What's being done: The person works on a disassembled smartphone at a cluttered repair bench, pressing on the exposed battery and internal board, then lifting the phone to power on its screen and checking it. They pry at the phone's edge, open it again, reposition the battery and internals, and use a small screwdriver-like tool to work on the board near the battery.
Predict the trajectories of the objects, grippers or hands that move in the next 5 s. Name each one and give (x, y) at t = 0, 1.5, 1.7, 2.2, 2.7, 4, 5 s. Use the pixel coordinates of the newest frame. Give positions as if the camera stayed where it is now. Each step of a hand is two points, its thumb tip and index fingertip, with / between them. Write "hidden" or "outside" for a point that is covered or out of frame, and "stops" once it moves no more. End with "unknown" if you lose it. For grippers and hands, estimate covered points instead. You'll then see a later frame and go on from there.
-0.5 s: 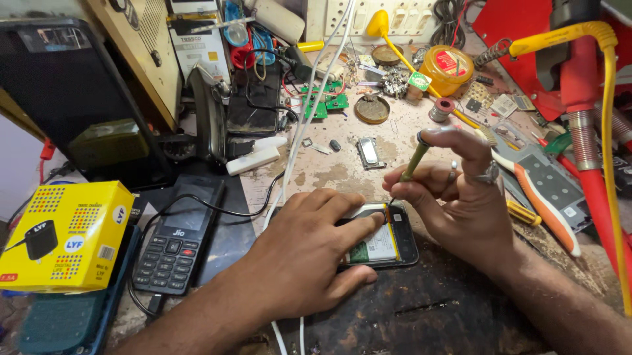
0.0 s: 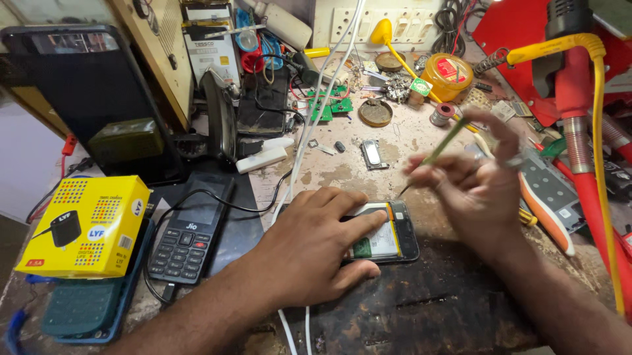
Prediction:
green precision screwdriver: (434, 155) (426, 165) (423, 167) (423, 173) (421, 180) (417, 180) (415, 184)
left hand: (373, 275)/(381, 216) (374, 266)/(372, 206) stops
right hand: (422, 171)/(463, 117) (415, 185)/(458, 124) (414, 186)/(453, 127) (414, 192)/(453, 136) (409, 197)/(454, 150) (414, 197)/(444, 155) (406, 205)/(445, 161)

